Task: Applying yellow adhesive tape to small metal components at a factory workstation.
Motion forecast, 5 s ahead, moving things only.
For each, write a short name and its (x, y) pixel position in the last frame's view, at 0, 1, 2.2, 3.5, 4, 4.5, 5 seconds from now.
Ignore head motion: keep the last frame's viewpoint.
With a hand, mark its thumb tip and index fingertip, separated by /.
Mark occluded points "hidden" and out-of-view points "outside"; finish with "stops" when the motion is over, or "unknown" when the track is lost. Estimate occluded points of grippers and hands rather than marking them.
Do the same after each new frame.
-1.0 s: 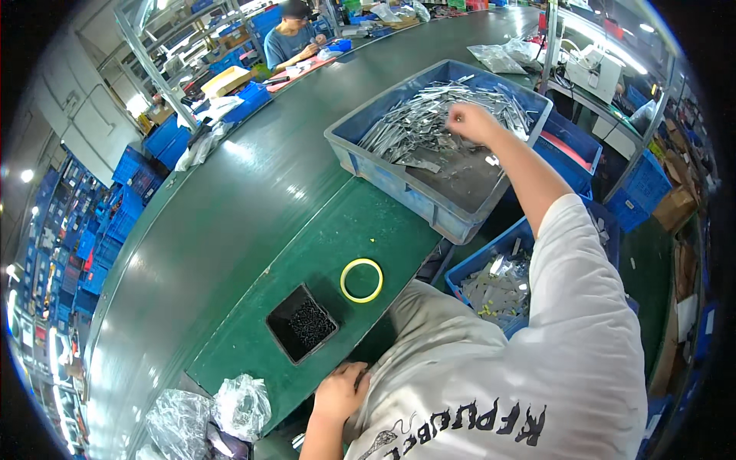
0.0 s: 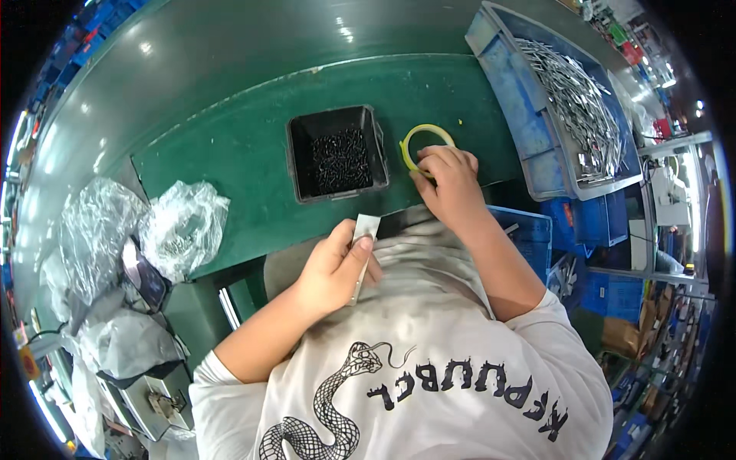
yellow tape roll: (428, 151) (407, 232) (399, 239) (400, 228) (399, 225) (402, 223) (416, 216)
flat metal strip: (362, 253) (369, 253) (362, 262) (349, 248) (349, 240) (353, 256) (359, 265)
left hand: (366, 239)/(368, 241) (371, 245)/(378, 243) (369, 245)/(368, 264) (373, 246)/(348, 227) (350, 231)/(355, 221) (349, 232)/(359, 227) (362, 243)/(366, 231)
right hand: (420, 172)/(426, 163) (416, 262)/(421, 249) (406, 272)/(410, 259) (397, 256)/(395, 240) (400, 253)/(395, 233) (403, 248)/(399, 230) (407, 254)/(397, 235)

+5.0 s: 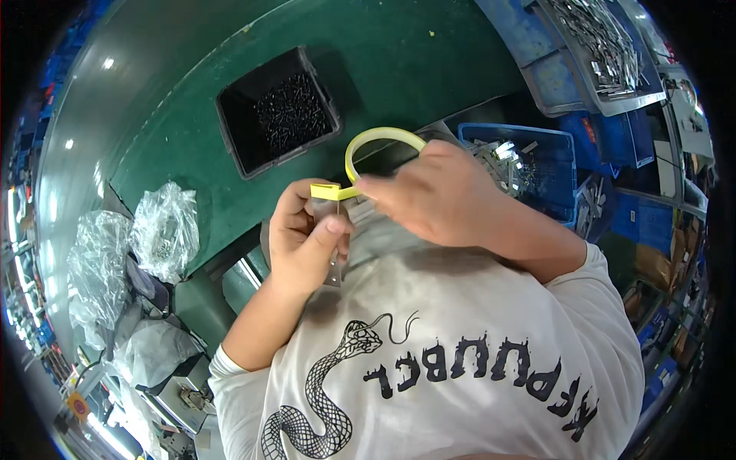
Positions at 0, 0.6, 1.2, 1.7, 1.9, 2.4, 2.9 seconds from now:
yellow tape roll: (386, 162) (387, 66) (386, 65) (402, 69) stops
flat metal strip: (330, 233) (321, 166) (323, 159) (278, 218) (376, 209) hidden hidden
left hand: (328, 207)/(332, 191) (303, 94)/(303, 125) (305, 80)/(303, 109) (242, 150)/(267, 158) (356, 174)/(381, 171) (360, 227)/(355, 177) (346, 229)/(351, 209)
right hand: (387, 208)/(369, 189) (387, 118)/(345, 103) (365, 93)/(346, 83) (397, 152)/(379, 116) (395, 241)/(374, 203) (554, 193)/(560, 173) (533, 4)/(538, 2)

